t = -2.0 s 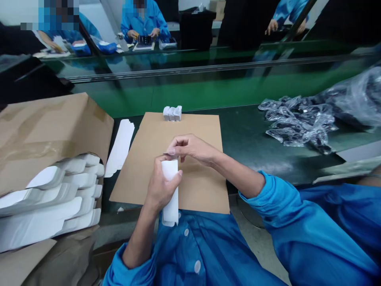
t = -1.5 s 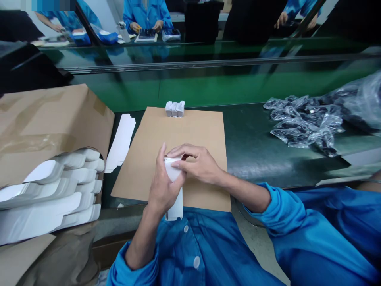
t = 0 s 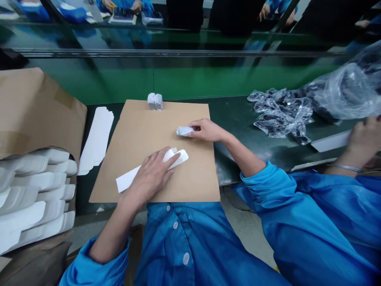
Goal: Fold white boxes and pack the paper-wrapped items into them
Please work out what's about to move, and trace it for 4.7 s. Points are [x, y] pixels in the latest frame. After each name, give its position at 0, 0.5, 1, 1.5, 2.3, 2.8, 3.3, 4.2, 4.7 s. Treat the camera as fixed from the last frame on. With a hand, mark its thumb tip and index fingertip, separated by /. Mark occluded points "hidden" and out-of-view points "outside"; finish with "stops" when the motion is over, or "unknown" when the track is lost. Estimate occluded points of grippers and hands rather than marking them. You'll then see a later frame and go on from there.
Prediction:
white folding box: [151, 170] [153, 170] [153, 169] [144, 171] [154, 190] [148, 202] [146, 204] [219, 145] [343, 140]
white folding box: [96, 139] [96, 139] [96, 139] [96, 139] [96, 139] [96, 139] [96, 139] [96, 139] [91, 122]
small paper-wrapped item: [186, 131] [193, 139] [189, 155] [178, 161] [184, 185] [193, 197] [190, 190] hidden hidden
left hand: [170, 169]/[177, 154] [169, 168]/[181, 167] [165, 168]/[177, 167] [165, 173]/[179, 169] [177, 205]/[185, 212] [178, 205]/[187, 221] [171, 206]/[187, 217] [146, 127]/[134, 107] [106, 126]/[88, 114]
right hand: [188, 132]/[187, 129] [196, 140]/[190, 135] [192, 156]/[185, 147] [182, 166]/[175, 150] [198, 212]/[188, 202] [206, 213]/[201, 210] [204, 210]/[194, 198] [232, 118]/[230, 110] [148, 155]/[144, 137]

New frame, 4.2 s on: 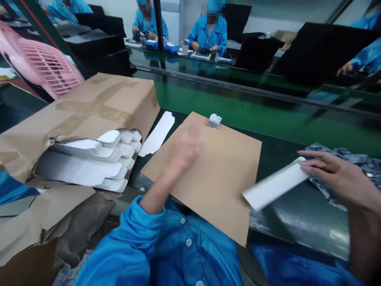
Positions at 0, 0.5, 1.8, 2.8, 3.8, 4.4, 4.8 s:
white folding box: [276, 184] outside stops
white folding box: [158, 133] [165, 122] [204, 163] [203, 194] [202, 200] [203, 178] [191, 181]
small paper-wrapped item: [217, 122] [217, 122] [217, 122] [217, 122] [217, 122] [225, 129] [230, 152]
left hand: [206, 141]/[204, 123] [175, 128]/[167, 117] [217, 173]/[194, 145] [218, 186]/[207, 151] [199, 158]/[193, 146] [188, 150]/[186, 144] [215, 202]/[222, 192]
right hand: [290, 163]/[288, 154] [205, 164]/[203, 148] [218, 180]/[223, 160] [218, 169]/[216, 169] [204, 147]/[200, 150] [222, 133]/[226, 127] [229, 157]/[228, 147]

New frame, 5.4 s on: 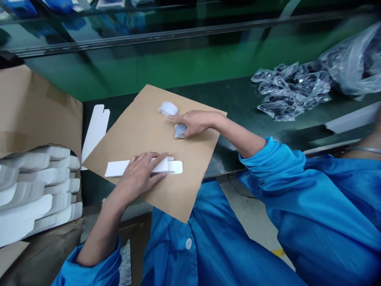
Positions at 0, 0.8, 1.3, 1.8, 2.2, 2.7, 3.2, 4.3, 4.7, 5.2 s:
white folding box: [143, 168] [139, 170] [149, 169] [372, 114] stops
white folding box: [95, 134] [95, 134] [95, 134] [92, 128] [129, 107] [168, 159] [164, 127] [145, 183] [146, 177] [147, 176]
small paper-wrapped item: [180, 130] [171, 162] hidden hidden hidden hidden hidden hidden hidden hidden
left hand: [164, 171]/[167, 153] [160, 171]/[170, 175] [173, 167]/[177, 159] [100, 128]/[99, 130] [141, 135]/[141, 121] [133, 159]/[134, 150] [111, 175]/[97, 145] [167, 162]/[145, 145] [170, 159]/[118, 131] [168, 160]/[121, 130]
right hand: [185, 136]/[171, 122] [176, 164]/[167, 160] [175, 153]/[170, 140] [227, 112]/[224, 107] [134, 106]/[136, 106] [165, 170]/[155, 141] [171, 147]/[167, 128] [137, 138]/[147, 140] [141, 156]/[142, 150] [148, 161]/[138, 154]

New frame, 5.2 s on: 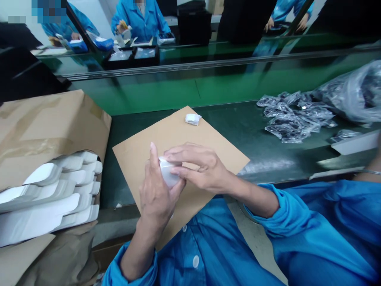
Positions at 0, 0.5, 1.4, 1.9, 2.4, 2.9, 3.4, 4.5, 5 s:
white folding box: [169, 181] [171, 183] [166, 176] [162, 175] [162, 178] [161, 180] [154, 180] [269, 156] hidden
small paper-wrapped item: [192, 119] [192, 119] [189, 128] [184, 134] [182, 139] [198, 145] [188, 170] hidden hidden
brown cardboard sheet: [178, 165] [178, 165] [178, 165] [172, 163] [174, 162] [174, 162] [174, 162] [183, 161] [159, 173]
left hand: [183, 170]/[151, 142] [181, 172]/[154, 143] [158, 168]/[154, 149] [177, 176]/[176, 158] [181, 175]/[181, 160] [175, 181]/[191, 179] [175, 180]/[189, 179] [163, 166]/[154, 155] [149, 170]/[148, 164]
right hand: [172, 168]/[165, 163] [174, 172]/[167, 164] [186, 127]/[185, 126] [194, 140]/[190, 131] [181, 136]/[183, 128] [202, 151]/[199, 144] [191, 172]/[186, 165] [260, 133]/[255, 128] unknown

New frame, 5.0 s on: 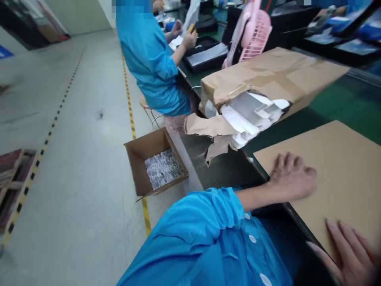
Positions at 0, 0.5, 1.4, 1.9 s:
left hand: [316, 179]/[309, 171] [243, 191]/[253, 197] [104, 199]/[104, 189] [131, 187]/[131, 184]

